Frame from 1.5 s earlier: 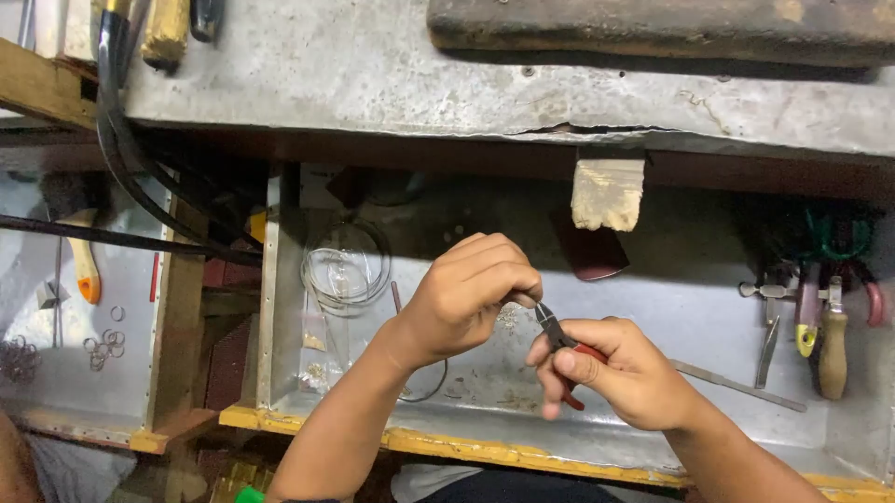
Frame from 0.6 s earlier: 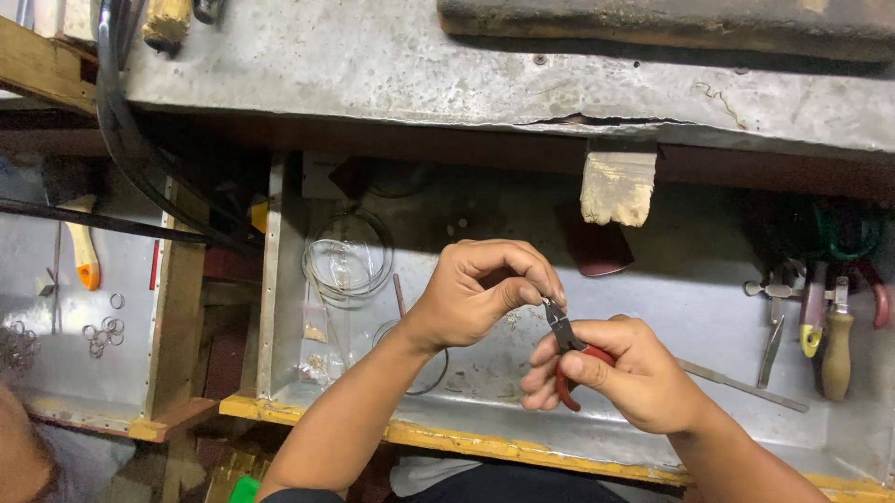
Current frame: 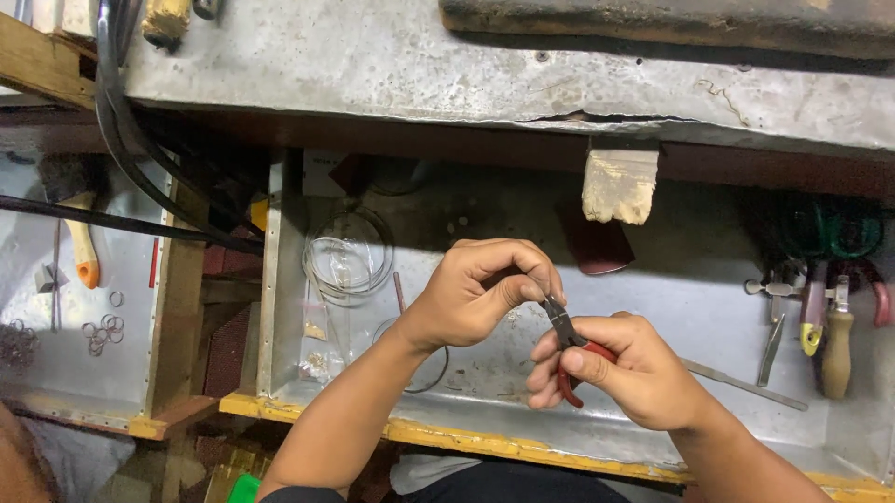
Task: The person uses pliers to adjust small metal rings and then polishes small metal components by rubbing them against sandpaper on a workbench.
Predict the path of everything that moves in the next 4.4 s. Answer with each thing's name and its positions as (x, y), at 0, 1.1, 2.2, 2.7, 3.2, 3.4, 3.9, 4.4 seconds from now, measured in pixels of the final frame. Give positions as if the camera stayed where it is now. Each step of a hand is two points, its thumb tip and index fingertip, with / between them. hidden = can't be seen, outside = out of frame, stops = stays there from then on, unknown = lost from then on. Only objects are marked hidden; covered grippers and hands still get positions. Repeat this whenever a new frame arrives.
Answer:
red-handled pliers: (568, 338) (567, 339) (567, 334) (564, 332) (580, 326) (598, 308) (589, 312) (590, 312)
left hand: (546, 280)/(548, 296) (546, 288)/(550, 297) (544, 277)/(550, 290) (544, 273)/(547, 285) (542, 267)/(545, 280) (514, 297)/(522, 289) outside outside
right hand: (562, 356)/(539, 361) (561, 356)/(535, 363) (558, 350)/(543, 363) (556, 347)/(544, 364) (573, 341)/(547, 346) (592, 328)/(562, 328) (583, 326)/(556, 334) (583, 326)/(555, 334)

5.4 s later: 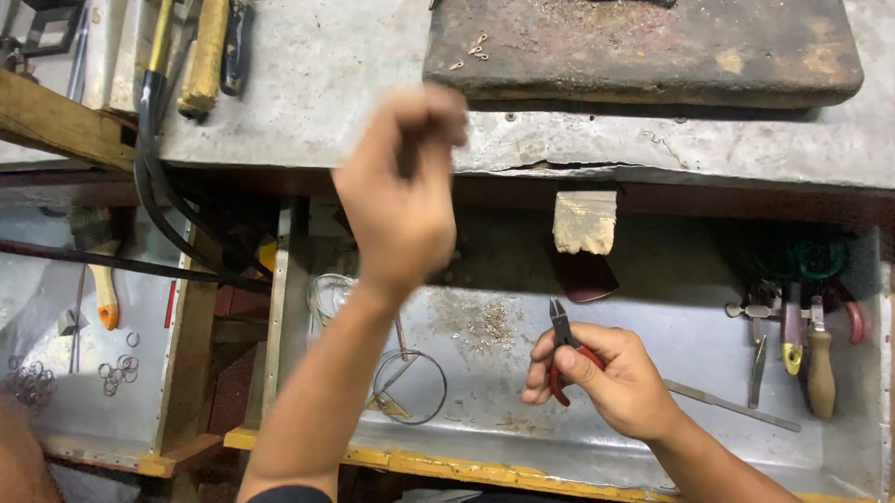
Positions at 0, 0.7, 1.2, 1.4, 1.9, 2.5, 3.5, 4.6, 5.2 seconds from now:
red-handled pliers: (564, 337) (543, 361) (543, 359) (542, 358) (537, 358) (540, 355) (570, 333) (551, 356) (551, 359)
small metal ring piece: (454, 129) (520, 323) (521, 320) (519, 319) (516, 318) (516, 314) hidden hidden hidden
left hand: (433, 123)/(461, 122) (513, 309)/(524, 318) (516, 308)/(523, 318) (511, 307)/(522, 318) (508, 303)/(517, 316) (513, 302)/(518, 313) (450, 76)/(463, 77) (526, 308)/(531, 311) (526, 308)/(531, 313)
right hand: (558, 352)/(537, 360) (540, 376)/(521, 384) (539, 373)/(520, 382) (535, 373)/(526, 389) (529, 372)/(532, 400) (531, 370)/(525, 386) (562, 346)/(542, 354) (547, 371)/(528, 381) (546, 372)/(529, 382)

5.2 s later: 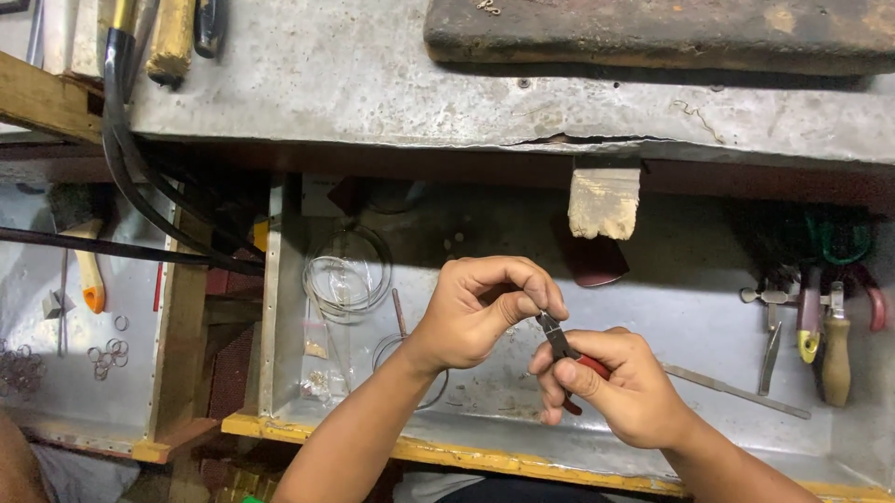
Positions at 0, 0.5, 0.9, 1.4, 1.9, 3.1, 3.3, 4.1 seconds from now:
red-handled pliers: (562, 351) (561, 344) (578, 333) (577, 329) (577, 327) (557, 348) stops
small metal ring piece: hidden hidden hidden hidden hidden (523, 284) (524, 285) (532, 316)
left hand: (538, 300)/(543, 304) (538, 288)/(541, 300) (495, 304)/(504, 308) (468, 3)/(463, 15) (457, 3)/(464, 26) (517, 279)/(527, 278) (521, 282)/(526, 279) (529, 297)/(538, 305)
right hand: (557, 366)/(538, 375) (552, 359)/(552, 384) (571, 349)/(548, 356) (572, 345)/(548, 352) (573, 342)/(549, 349) (549, 364)/(530, 370) (551, 359)/(529, 364) (551, 363)/(531, 373)

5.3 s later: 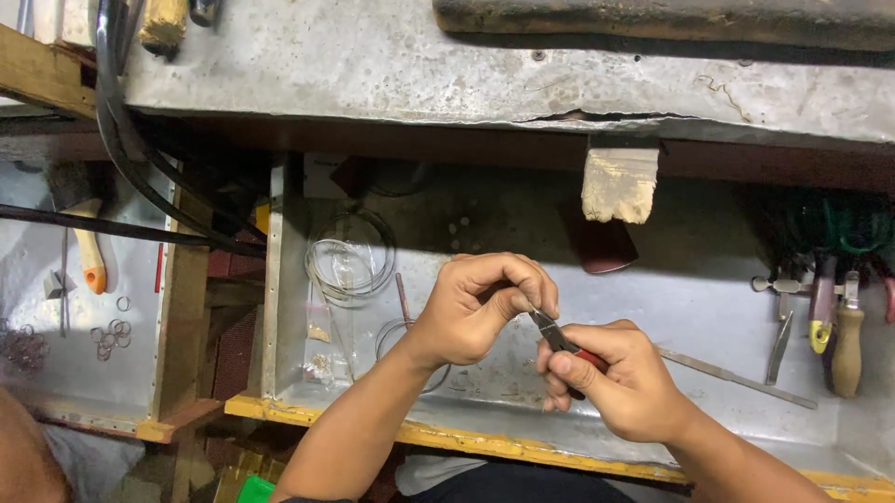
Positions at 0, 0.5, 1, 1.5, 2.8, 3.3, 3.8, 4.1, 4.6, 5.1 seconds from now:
red-handled pliers: (558, 344) (559, 340) (563, 338) (561, 330) (566, 331) (601, 302) (597, 307) (596, 315) (567, 344) (571, 340)
small metal ring piece: (533, 309) (536, 301) (539, 302) (538, 291) (535, 295) hidden hidden hidden hidden hidden
small metal ring piece: hidden hidden hidden hidden hidden hidden hidden (543, 62) (550, 305) (550, 303)
left hand: (535, 294)/(537, 308) (532, 289)/(538, 294) (537, 289)/(543, 296) (529, 270)/(530, 286) (533, 274)/(536, 291) (535, 263)/(532, 253) outside (517, 44)/(539, 82) (538, 291)/(552, 297) (547, 295)/(551, 295)
right hand: (551, 361)/(541, 375) (553, 357)/(535, 368) (556, 357)/(552, 381) (556, 346)/(537, 354) (561, 348)/(537, 350) (595, 318)/(568, 325) (593, 323)/(567, 332) (591, 332)/(568, 340) (563, 363)/(538, 367) (567, 362)/(546, 372)

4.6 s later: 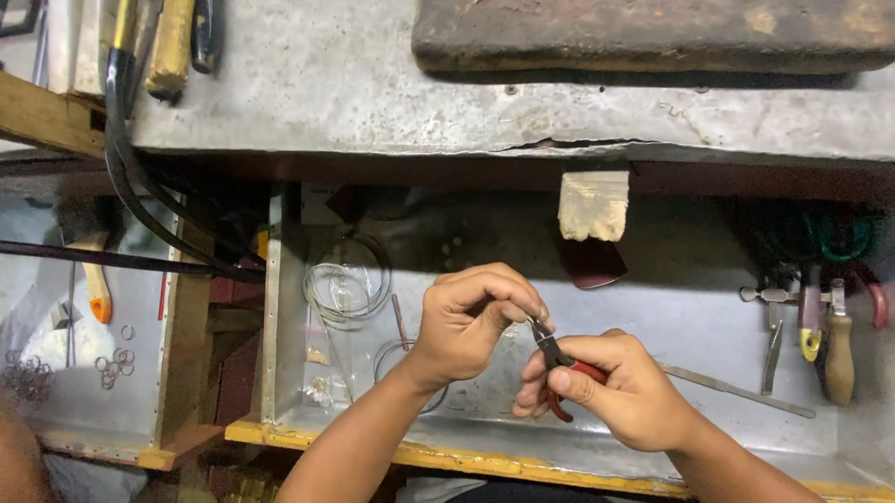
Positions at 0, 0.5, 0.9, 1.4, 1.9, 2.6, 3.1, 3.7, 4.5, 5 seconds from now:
red-handled pliers: (554, 358) (557, 354) (555, 356) (555, 355) (553, 354) (557, 357) (593, 322) (583, 320) (561, 354) (552, 355)
small metal ring piece: hidden hidden hidden hidden hidden hidden hidden hidden (528, 296) (523, 327)
left hand: (519, 307)/(534, 312) (529, 310)/(534, 310) (523, 306)/(530, 311) (525, 308)/(533, 315) (523, 305)/(532, 306) (528, 310)/(535, 317) (509, 305)/(510, 307) outside/(465, 7) (520, 291)/(519, 284) (520, 307)/(524, 310)
right hand: (550, 376)/(528, 381) (553, 376)/(535, 386) (550, 373)/(532, 382) (547, 372)/(555, 402) (547, 375)/(523, 375) (547, 374)/(547, 396) (588, 344)/(561, 338) (575, 336)/(552, 336) (553, 373)/(531, 373) (546, 372)/(526, 376)

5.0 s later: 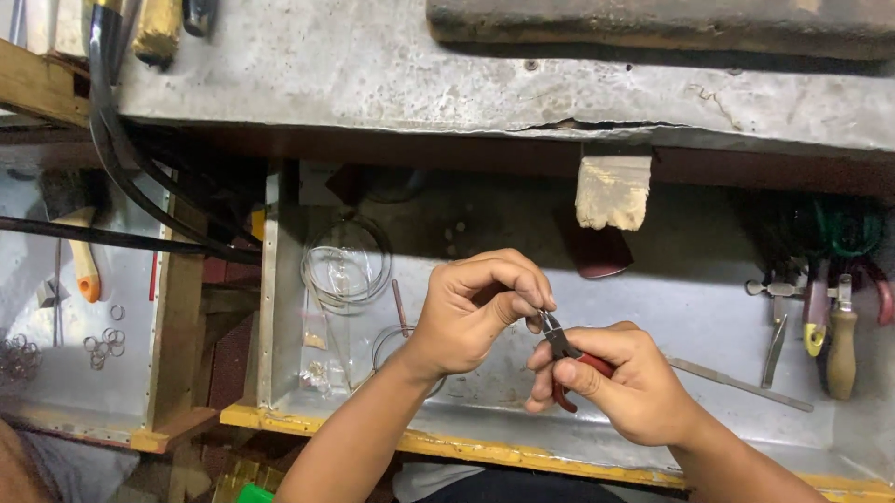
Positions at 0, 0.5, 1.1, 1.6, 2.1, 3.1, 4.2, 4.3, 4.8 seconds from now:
red-handled pliers: (562, 349) (563, 361) (560, 360) (557, 354) (559, 357) (558, 348) (754, 336) (773, 350) (771, 426)
small metal ring piece: (536, 320) (535, 328) (533, 330) (530, 327) (530, 326) (532, 315) (510, 237) (519, 242) (615, 372)
left hand: (534, 299)/(537, 302) (532, 318)/(539, 313) (528, 315)/(536, 315) (530, 310)/(537, 318) (521, 312)/(536, 315) (524, 298)/(530, 302) (505, 230)/(514, 236) (515, 235)/(522, 244) (614, 370)/(607, 380)
right hand: (556, 367)/(534, 370) (570, 383)/(545, 398) (559, 379)/(535, 385) (552, 374)/(540, 388) (553, 377)/(556, 403) (553, 366)/(533, 371) (749, 347)/(752, 335) (784, 363)/(783, 365) (623, 376)/(622, 371)

